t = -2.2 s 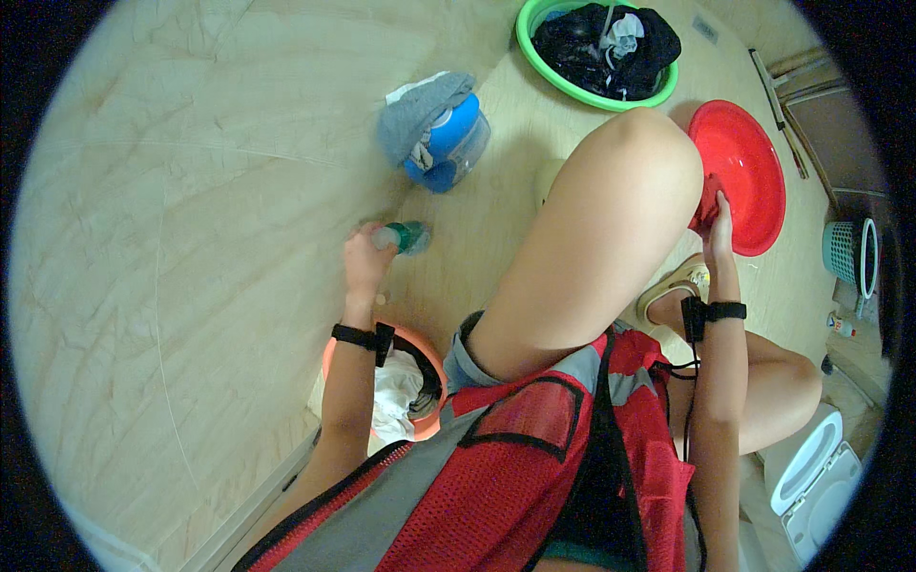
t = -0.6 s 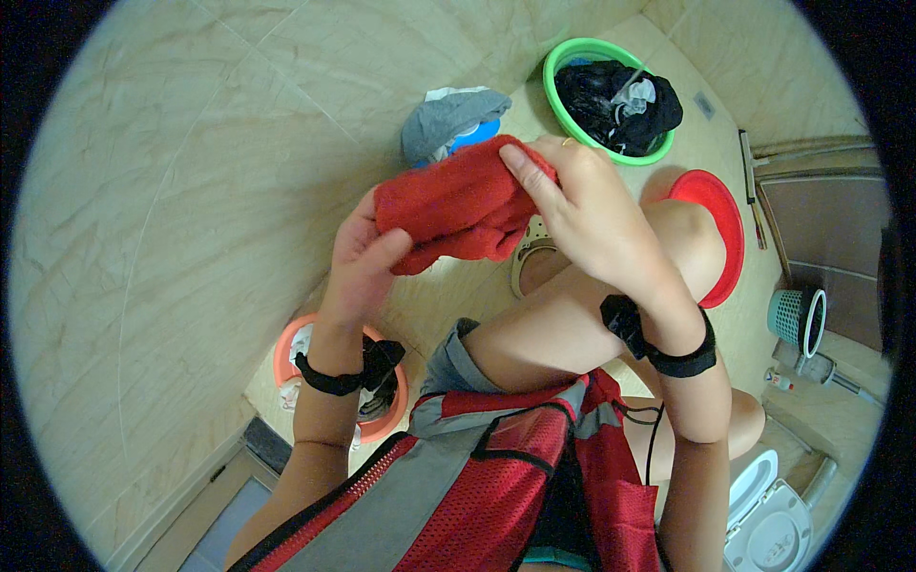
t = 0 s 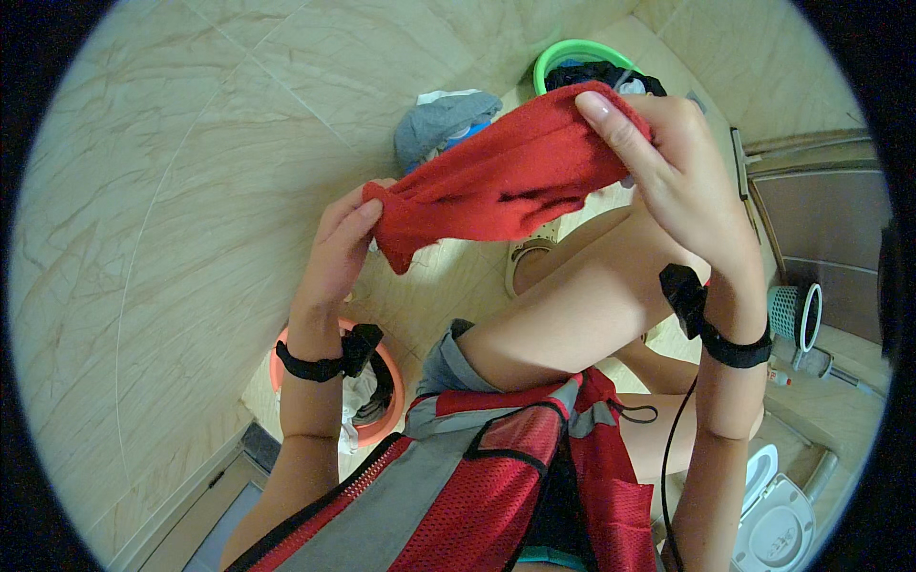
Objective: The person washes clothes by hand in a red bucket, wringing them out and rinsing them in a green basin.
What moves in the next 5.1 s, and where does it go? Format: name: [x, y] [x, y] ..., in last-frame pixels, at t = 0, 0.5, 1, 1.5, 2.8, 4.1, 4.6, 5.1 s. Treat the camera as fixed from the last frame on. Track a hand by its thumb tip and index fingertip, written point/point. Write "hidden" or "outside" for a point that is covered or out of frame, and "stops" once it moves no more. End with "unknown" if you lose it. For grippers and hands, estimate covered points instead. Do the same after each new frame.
red cloth: [501, 174] [480, 189] [442, 173] [374, 236] [390, 232] hidden hidden hidden
small lavender hair tie: hidden hidden [435, 213] [567, 181] [578, 190] [677, 282] [678, 230] [625, 189]
left hand: [391, 203]/[402, 183] [424, 216]/[428, 160] [419, 176]/[443, 155] [340, 215]/[355, 199] [346, 253]/[344, 254] [717, 184]/[712, 177] [676, 220]/[661, 211] [635, 170]/[634, 179]
right hand: [585, 107]/[600, 132] [594, 93]/[605, 126] [448, 261]/[437, 228] [562, 192]/[554, 179] [568, 201]/[563, 198] [700, 255]/[695, 278] [698, 221]/[685, 229] [661, 199]/[651, 192]

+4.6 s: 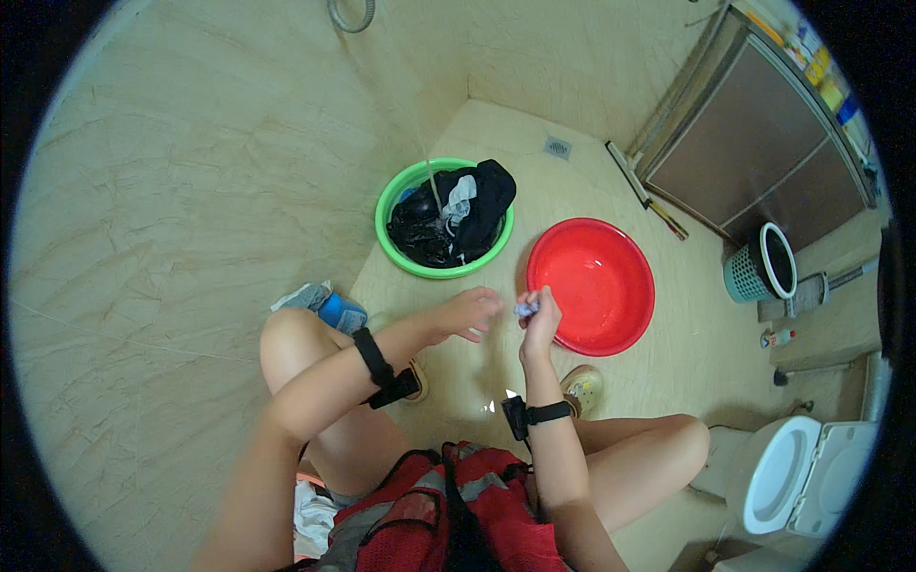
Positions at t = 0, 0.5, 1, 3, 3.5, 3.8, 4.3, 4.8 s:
small lavender hair tie: [525, 309] [443, 307] [436, 328] [456, 334] [445, 326] [447, 329] [459, 337] [448, 362]
red plastic basin: [591, 286] [591, 286] [590, 281] [558, 197] [472, 199] [465, 204] [456, 211] [527, 235]
left hand: [502, 308]/[499, 303] [444, 287]/[451, 293] [448, 300]/[449, 306] [473, 319]/[463, 338] [459, 309]/[450, 331] [462, 311]/[454, 334] [478, 323]/[467, 344] [480, 345]/[466, 365]
right hand: [545, 286]/[531, 304] [487, 294]/[480, 291] [600, 327]/[596, 329] [639, 238]/[639, 236] [561, 222]/[562, 218] [554, 236]/[552, 229] [536, 252]/[536, 246] [555, 322]/[556, 313]

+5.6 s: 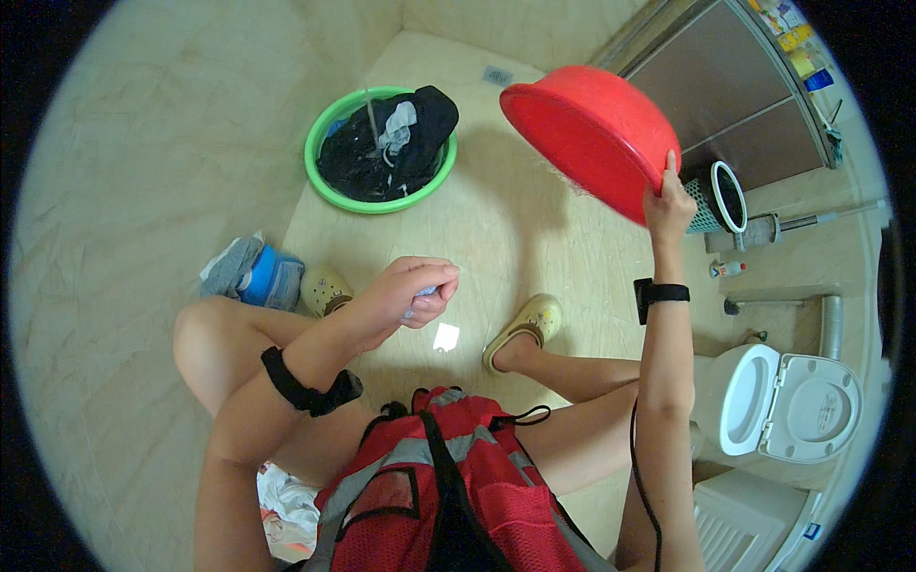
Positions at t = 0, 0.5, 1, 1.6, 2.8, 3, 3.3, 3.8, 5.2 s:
small lavender hair tie: [424, 295] [426, 297] [397, 313] hidden hidden hidden hidden hidden hidden
red plastic basin: [594, 140] [630, 122] [603, 186] [559, 216] stops
green plastic basin: [381, 150] [381, 150] [381, 150] [381, 150] [381, 150] [381, 150] [381, 150] [381, 150] [404, 192]
left hand: [451, 276]/[438, 297] [456, 275]/[443, 298] [433, 277]/[438, 292] [438, 253]/[421, 279] [423, 140]/[411, 178] [423, 149]/[411, 181] [398, 131]/[393, 167] [406, 143]/[401, 184] [480, 234]/[471, 281]
right hand: [655, 182]/[665, 174] [690, 166]/[692, 168] [654, 194]/[657, 185] [586, 269]/[585, 267] unknown

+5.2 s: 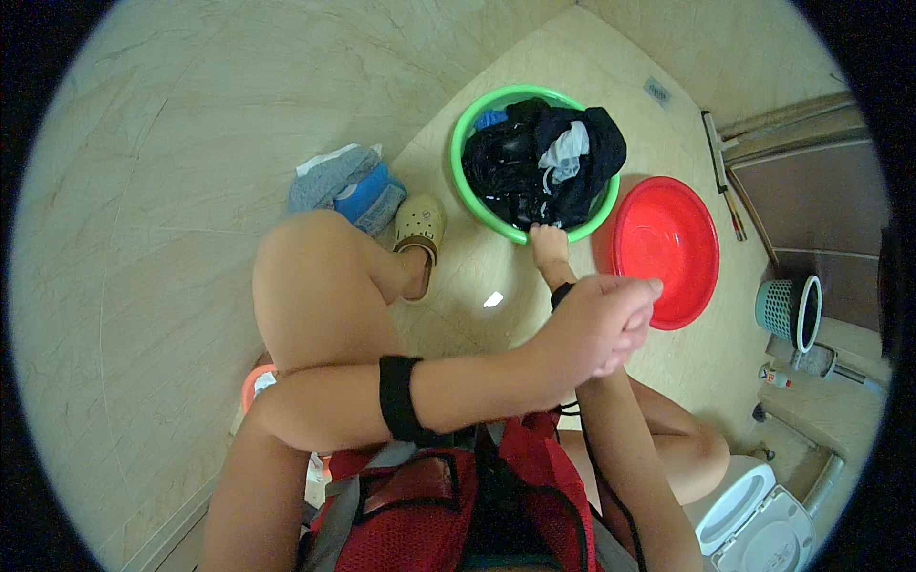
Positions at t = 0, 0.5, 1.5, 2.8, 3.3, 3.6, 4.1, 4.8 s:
small lavender hair tie: hidden hidden [260, 263] [290, 295] hidden hidden hidden hidden
green plastic basin: [535, 164] [537, 241] [538, 264] stops
blue garment: [490, 120] [490, 120] hidden hidden [498, 252] [528, 309] [577, 334] [560, 288]
left hand: [652, 278]/[625, 321] [623, 267]/[591, 295] [271, 267]/[275, 247] [281, 289]/[276, 282] [214, 276]/[219, 262] [407, 253]/[417, 223] [501, 284]/[513, 264] [492, 295]/[491, 289]
right hand: [538, 237]/[537, 235] [539, 318]/[539, 319] [548, 315]/[546, 309] [543, 291]/[548, 285] [487, 267]/[494, 239] [507, 298]/[507, 282] [532, 317]/[545, 300] [511, 326]/[514, 292]

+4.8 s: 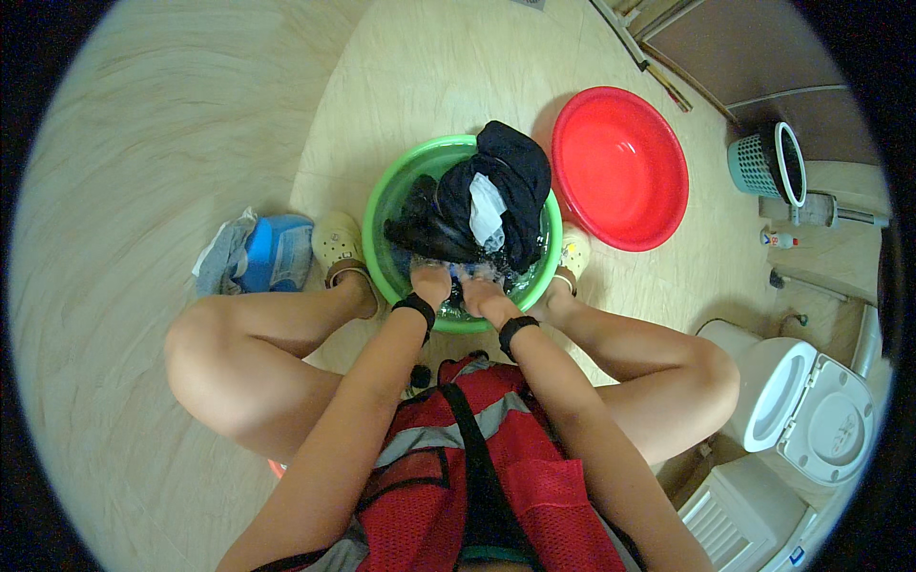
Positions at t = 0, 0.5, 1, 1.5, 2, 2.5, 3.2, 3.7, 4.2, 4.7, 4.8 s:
blue garment: [455, 270] [447, 269] [457, 263] [453, 267] [426, 267] [409, 265] [432, 264] [417, 254] [440, 248] [457, 235] [479, 231]
black garment with white pocket: [495, 193] [484, 183] [483, 187] [486, 191] [479, 198] [479, 207] [465, 210] [469, 198] stops
black garment: [429, 233] [414, 235] [413, 232] [414, 217] [408, 218] stops
left hand: [438, 277]/[437, 271] [429, 275]/[429, 272] [440, 268]/[440, 271] [440, 273]/[440, 274] [436, 271]/[438, 267] [433, 270]/[436, 267] [429, 269]/[431, 265] [431, 236]/[418, 227] [411, 222]/[390, 214] [398, 208]/[390, 199] [403, 200]/[398, 197]
right hand: [469, 300]/[458, 264] [474, 225]/[483, 213] [476, 256]/[475, 198] [478, 263]/[477, 206] [502, 164]/[508, 126] [474, 240]/[485, 209] [474, 226]/[472, 198] [442, 262]/[439, 224] [486, 203]/[492, 206] [576, 186]/[572, 180] [631, 179]/[623, 175]

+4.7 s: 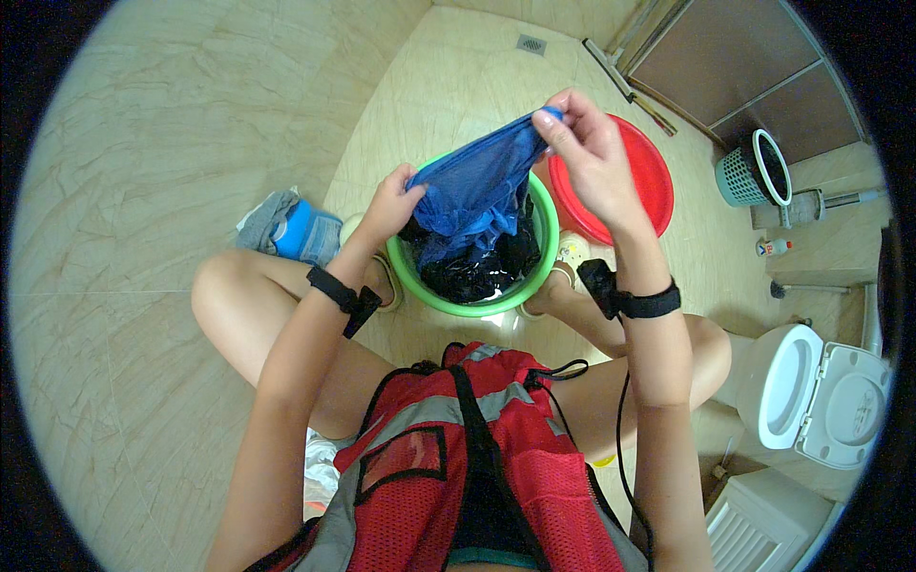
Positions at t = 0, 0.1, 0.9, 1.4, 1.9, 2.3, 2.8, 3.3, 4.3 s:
blue garment: [472, 189] [487, 177] [471, 252] [471, 262] [478, 252] [472, 256] [470, 262] [474, 256] [474, 215]
left hand: [428, 187]/[422, 181] [433, 173]/[429, 174] [460, 291]/[475, 260] [464, 289]/[468, 262] [465, 254]/[451, 247] [452, 285]/[459, 267] [452, 279]/[457, 271] [446, 273]/[444, 266] [422, 182]/[425, 177]
right hand: [540, 115]/[541, 120] [568, 101]/[569, 107] [486, 289]/[486, 266] [490, 291]/[482, 265] [491, 264]/[490, 260] [497, 267]/[484, 245] [489, 278]/[479, 264] [494, 266]/[492, 255] [532, 201]/[532, 192]

